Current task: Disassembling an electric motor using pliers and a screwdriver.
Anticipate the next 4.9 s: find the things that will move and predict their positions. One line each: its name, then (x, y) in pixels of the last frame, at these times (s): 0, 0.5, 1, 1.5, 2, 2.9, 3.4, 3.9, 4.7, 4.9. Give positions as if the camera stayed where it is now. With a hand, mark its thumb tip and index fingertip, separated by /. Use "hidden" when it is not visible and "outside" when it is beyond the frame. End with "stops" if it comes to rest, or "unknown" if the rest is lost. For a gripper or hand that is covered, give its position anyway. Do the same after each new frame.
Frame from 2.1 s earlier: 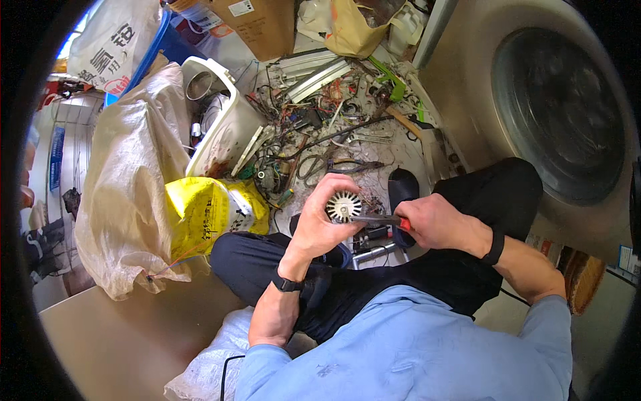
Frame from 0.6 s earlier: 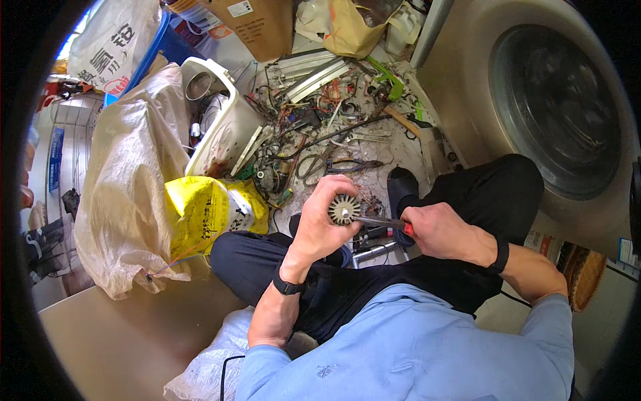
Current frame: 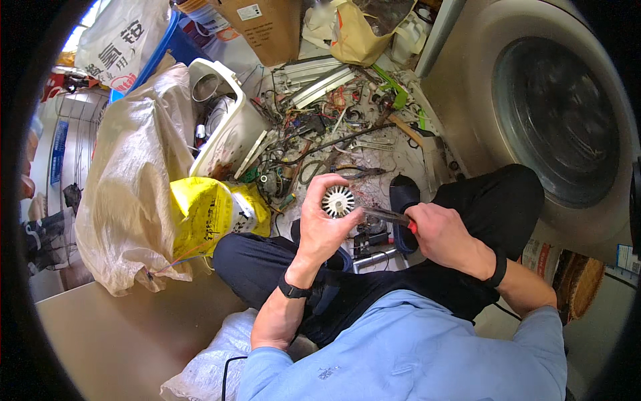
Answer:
slotted motor rotor with white end: (338, 202) (340, 197) (345, 199) (348, 201) (352, 208) (353, 201) (343, 193) (349, 200) (349, 204) (352, 208)
red-handled long-nose pliers: (403, 220) (398, 208) (397, 202) (400, 205) (398, 209) (402, 213) (404, 211) (403, 208) (395, 217) (392, 220)
left hand: (361, 213)/(348, 186) (361, 210)/(345, 180) (361, 211)/(348, 178) (367, 214)/(355, 182) (367, 219)/(359, 187) (367, 202)/(364, 185) (321, 168)/(347, 171) (363, 220)/(355, 180) (370, 221)/(354, 187) (369, 218)/(355, 188)
right hand: (416, 229)/(414, 220) (412, 215)/(413, 210) (417, 208)/(419, 203) (419, 208)/(418, 202) (416, 212)/(415, 202) (414, 223)/(417, 218) (409, 223)/(414, 216) (410, 216)/(407, 206) (399, 229)/(397, 218) (396, 233)/(394, 223)

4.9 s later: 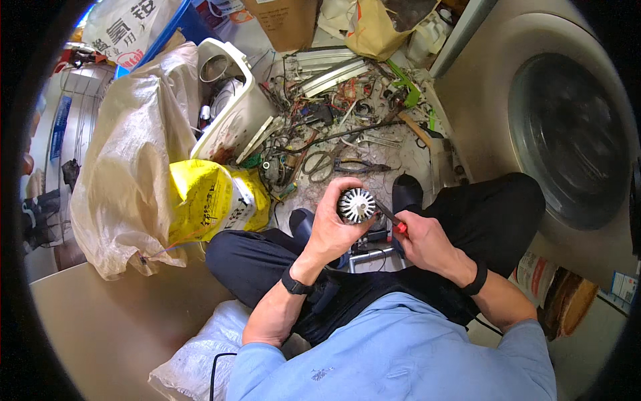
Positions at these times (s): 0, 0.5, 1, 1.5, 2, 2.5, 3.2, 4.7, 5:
slotted motor rotor with white end: (357, 206) (352, 207) (350, 199) (349, 195) (346, 196) (345, 202) (350, 210) (353, 210) (361, 211)
red-handled long-nose pliers: (396, 221) (388, 227) (382, 232) (382, 231) (388, 216) (389, 204) (391, 213) (394, 223) (397, 217)
left hand: (373, 217)/(361, 186) (366, 220)/(353, 187) (363, 212)/(352, 185) (356, 202)/(346, 181) (352, 199)/(342, 179) (356, 208)/(349, 188) (364, 222)/(360, 198) (372, 227)/(363, 198) (375, 229)/(370, 200)
right hand: (398, 234)/(397, 224) (389, 240)/(390, 231) (378, 246)/(383, 234) (375, 244)/(383, 235) (379, 230)/(381, 223) (394, 216)/(387, 196) (407, 218)/(405, 207) (396, 234)/(399, 220) (386, 238)/(394, 222)

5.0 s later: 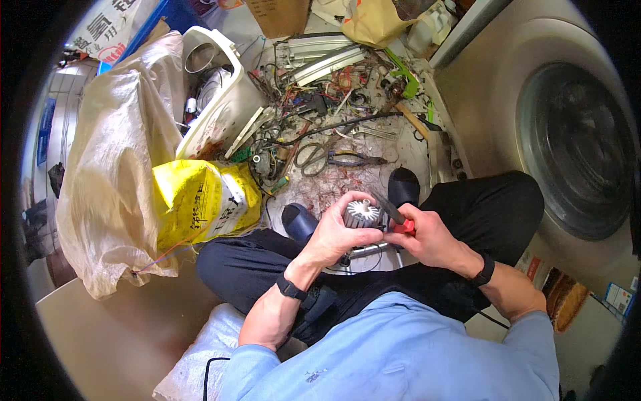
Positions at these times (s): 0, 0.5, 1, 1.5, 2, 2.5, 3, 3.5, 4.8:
slotted motor rotor with white end: (362, 215) (350, 211) (348, 216) (353, 221) (360, 225) (360, 221) (353, 215) (354, 222) (345, 212)
red-handled long-nose pliers: (400, 220) (392, 224) (390, 222) (392, 233) (395, 242) (399, 237) (395, 236) (395, 223) (393, 221)
left hand: (378, 234)/(372, 201) (369, 225)/(363, 195) (368, 232)/(360, 204) (373, 239)/(364, 211) (377, 252)/(375, 223) (377, 245)/(376, 214) (375, 236)/(369, 207) (353, 223)/(363, 194) (356, 224)/(353, 187)
right hand: (388, 242)/(396, 224) (397, 238)/(396, 220) (405, 225)/(405, 218) (402, 236)/(405, 229) (393, 254)/(398, 240) (394, 250)/(398, 235) (388, 257)/(396, 245) (384, 246)/(387, 241) (404, 229)/(397, 215)

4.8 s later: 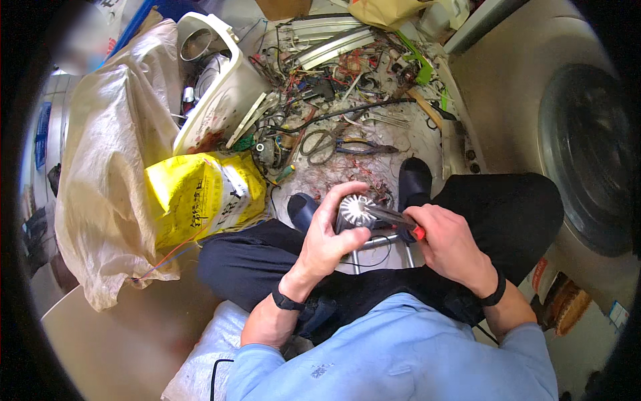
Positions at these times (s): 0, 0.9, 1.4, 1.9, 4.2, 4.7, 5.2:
slotted motor rotor with white end: (356, 214) (343, 200) (348, 203) (343, 206) hidden hidden hidden
red-handled long-nose pliers: (406, 223) (404, 216) (399, 213) (394, 227) (445, 233) hidden hidden
left hand: (367, 229)/(364, 185) (372, 213)/(336, 180) (366, 211)/(343, 184) (364, 211)/(340, 187) unknown
right hand: (418, 231)/(411, 216) (419, 228)/(413, 208) (411, 221)/(413, 214) (386, 243)/(396, 230) (442, 240)/(445, 235) (441, 212)/(442, 209) (487, 150)/(480, 144)

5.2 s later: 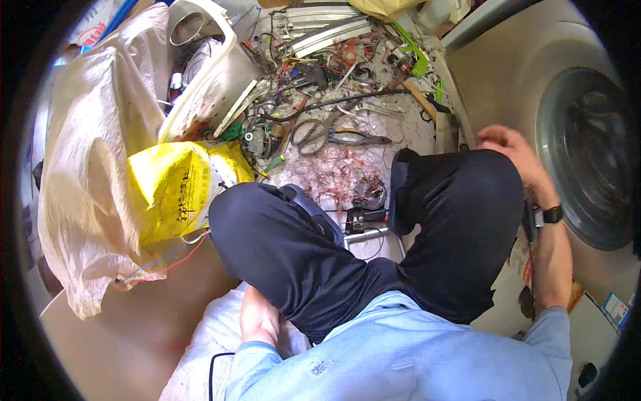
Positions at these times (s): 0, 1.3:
right hand: (488, 143)/(481, 137) (381, 166)/(384, 166)

